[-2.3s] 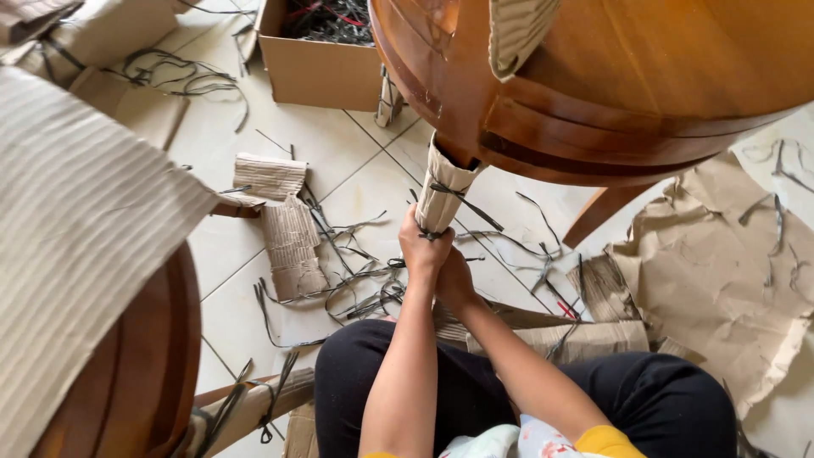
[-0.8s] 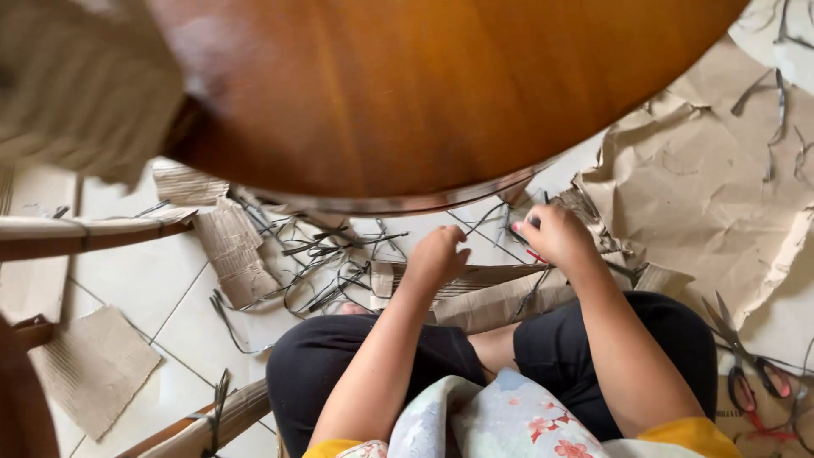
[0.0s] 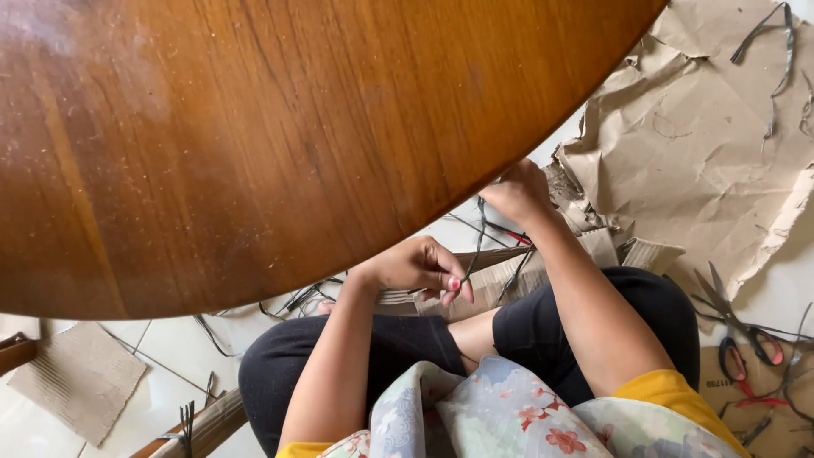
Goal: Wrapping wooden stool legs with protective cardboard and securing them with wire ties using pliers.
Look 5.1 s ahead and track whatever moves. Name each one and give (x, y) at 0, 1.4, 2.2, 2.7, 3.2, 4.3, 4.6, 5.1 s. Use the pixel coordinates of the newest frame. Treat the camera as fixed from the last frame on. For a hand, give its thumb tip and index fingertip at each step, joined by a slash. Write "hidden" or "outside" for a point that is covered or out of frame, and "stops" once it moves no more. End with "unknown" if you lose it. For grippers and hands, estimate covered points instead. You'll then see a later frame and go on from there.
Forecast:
corrugated cardboard strip: (483, 261) (483, 261) (436, 250) (492, 227) (471, 232) (502, 186) (500, 155) (474, 167)
black tie strip: (480, 242) (500, 258) (435, 230) (536, 195) (483, 234) (575, 180) (563, 160) (501, 165)
left hand: (460, 288)/(465, 296) (425, 253)/(424, 250) (396, 242)/(399, 232) (384, 235)/(384, 226) (396, 239)/(391, 228) (445, 270)/(438, 249) (462, 220)/(437, 210) (458, 242)/(485, 237)
right hand: (480, 177)/(490, 176) (460, 309)/(457, 293) (462, 233)/(461, 231) (545, 209)/(544, 214) (449, 271)/(452, 198) (507, 181)/(520, 169) (507, 150)/(536, 132) (466, 161)/(484, 134)

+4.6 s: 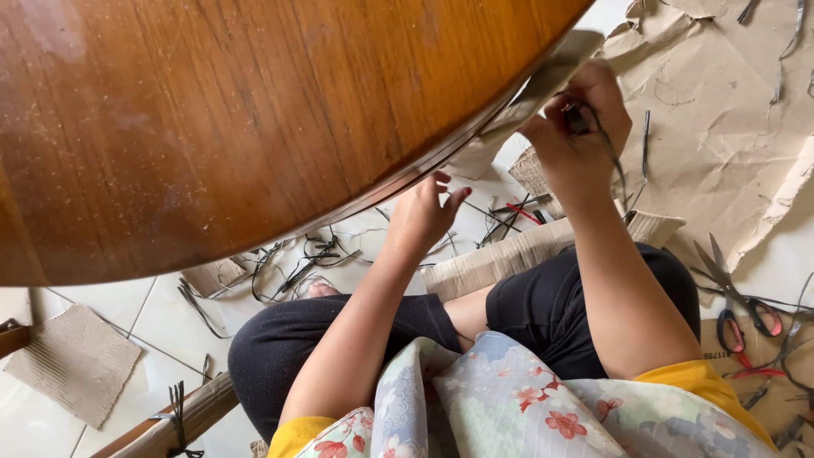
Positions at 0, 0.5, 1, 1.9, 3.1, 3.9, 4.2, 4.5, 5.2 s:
corrugated cardboard strip: (515, 114) (487, 128) (435, 174) (407, 185) (418, 193) (413, 183) stops
black tie strip: (580, 121) (514, 128) (469, 175) (473, 198) (509, 174) (514, 205) (459, 203) (430, 180) (460, 201)
left hand: (468, 192)/(443, 183) (469, 208)/(498, 202) (367, 200)/(267, 212) (402, 190)/(357, 171) (418, 206)/(345, 173) (430, 197)/(364, 171) (432, 198)/(381, 172) (422, 195)/(385, 173) (427, 193)/(393, 172)
right hand: (520, 113)/(552, 91) (477, 125)/(495, 97) (421, 168)/(453, 145) (423, 182)/(440, 175) (473, 163)/(474, 148) (475, 211)/(474, 191) (464, 197)/(454, 184) (435, 174)/(444, 155) (457, 219)/(465, 223)

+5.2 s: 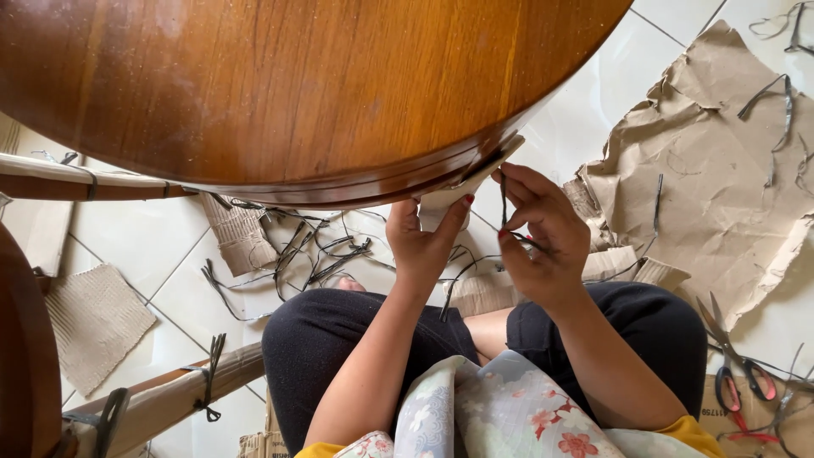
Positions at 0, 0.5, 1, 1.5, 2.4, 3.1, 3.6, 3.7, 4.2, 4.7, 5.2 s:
corrugated cardboard strip: (460, 188) (456, 185) (470, 184) (465, 189) (461, 176) (470, 174) (459, 177) (458, 177) (461, 177) stops
black tie strip: (504, 210) (485, 210) (494, 200) (469, 201) (488, 217) (507, 202) (495, 206) (495, 204) (478, 223) (473, 211) (473, 206)
left hand: (469, 204)/(442, 181) (474, 204)/(446, 185) (430, 204)/(423, 192) (386, 188)/(393, 179) (475, 200)/(484, 187) (470, 195)/(481, 179) (462, 200)/(481, 181) (464, 198)/(483, 179) (473, 205)/(491, 187) (463, 209)/(475, 201) (459, 216)/(471, 223)
right hand: (498, 226)/(506, 230) (482, 178)/(497, 160) (449, 206)/(468, 154) (444, 199)/(476, 162) (501, 153)/(494, 152) (540, 170)/(534, 180) (482, 207)/(475, 211) (481, 217)/(476, 217) (492, 226)/(489, 218) (489, 195)/(480, 199) (486, 218)/(489, 210)

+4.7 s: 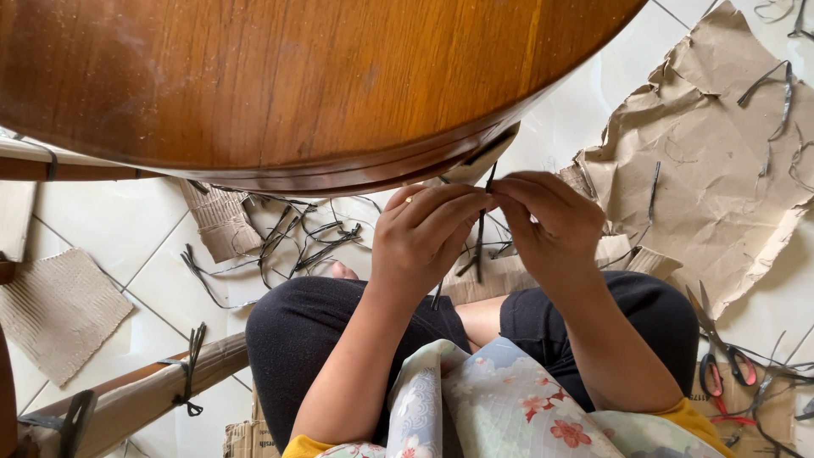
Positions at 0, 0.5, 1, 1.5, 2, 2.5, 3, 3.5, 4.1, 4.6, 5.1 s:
black tie strip: (486, 204) (484, 198) (480, 202) (444, 187) (466, 174) (484, 179) (471, 182) (463, 176) (469, 175) (456, 182) (468, 190)
left hand: (476, 202)/(490, 194) (471, 210)/(484, 217) (462, 218)/(469, 222) (431, 181)/(430, 190) (446, 169)/(430, 190) (459, 185)/(465, 188) (462, 192)/(475, 190) (456, 185)/(448, 188) (459, 193)/(445, 206) (456, 202)/(432, 229) (458, 192)/(423, 198)
right hand: (503, 187)/(493, 190) (496, 210)/(499, 201) (514, 186)/(496, 222) (468, 247)/(455, 254) (507, 181)/(490, 192) (520, 200)/(501, 215) (490, 229)/(480, 223) (484, 187)/(476, 190) (482, 182)/(473, 183) (477, 194)/(471, 190) (481, 192)/(477, 195)

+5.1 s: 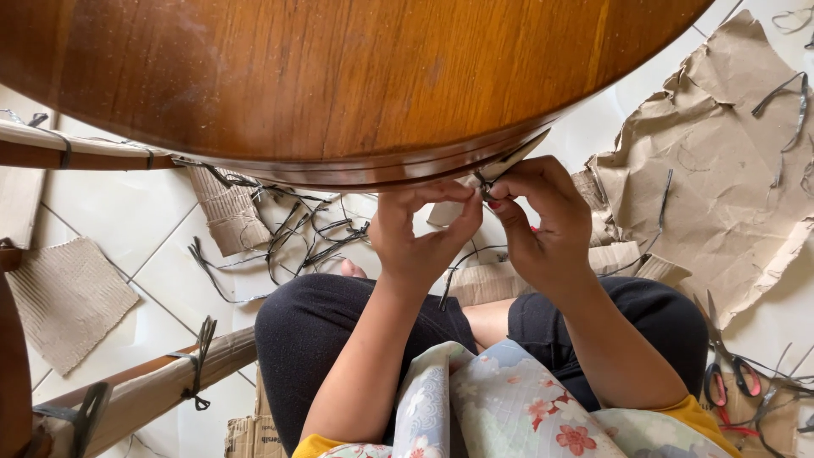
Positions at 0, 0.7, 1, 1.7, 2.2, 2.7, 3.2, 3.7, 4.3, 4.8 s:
black tie strip: (485, 188) (480, 194) (473, 186) (498, 176) stops
black tie strip: (471, 252) (471, 252) (471, 252) (471, 252) (485, 241) (589, 193) (526, 185) (509, 203) (466, 238) (479, 216)
left hand: (473, 190)/(439, 196) (469, 205)/(430, 220) (449, 194)/(431, 174) (461, 268)/(458, 251) (452, 258)/(440, 247) (458, 207)/(442, 190) (449, 196)/(412, 194) (435, 207)/(426, 199) (466, 243)/(456, 246) (477, 214)/(485, 218)
right hand: (496, 191)/(492, 194) (495, 197)/(499, 195) (518, 178)/(530, 206) (537, 252)/(535, 235) (488, 247)/(488, 242) (575, 191)/(574, 191) (505, 162)/(502, 175) (499, 177)/(496, 184) (466, 223)/(466, 222) (468, 236)/(472, 232)

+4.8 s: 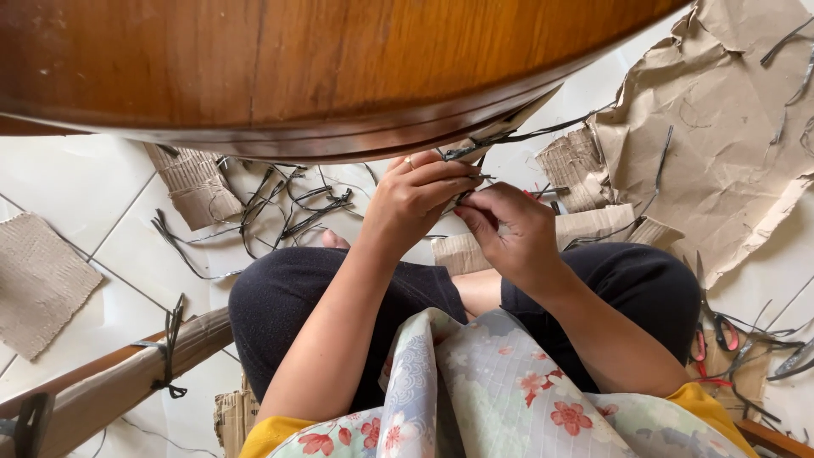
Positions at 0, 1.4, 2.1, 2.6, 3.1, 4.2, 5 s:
black tie strip: (468, 188) (424, 202) (414, 166) (463, 121) (506, 123) (496, 139) (494, 119)
left hand: (465, 181)/(474, 185) (421, 182)/(426, 175) (410, 165)/(429, 176) (447, 124)/(461, 137) (472, 150)/(484, 164) (486, 147)/(496, 150) (473, 139)/(481, 139)
right hand: (455, 206)/(460, 201) (456, 186)/(453, 190) (467, 171)/(465, 175) (523, 108)/(523, 118) (517, 142)/(521, 148) (497, 170)/(502, 164) (507, 138)/(506, 138)

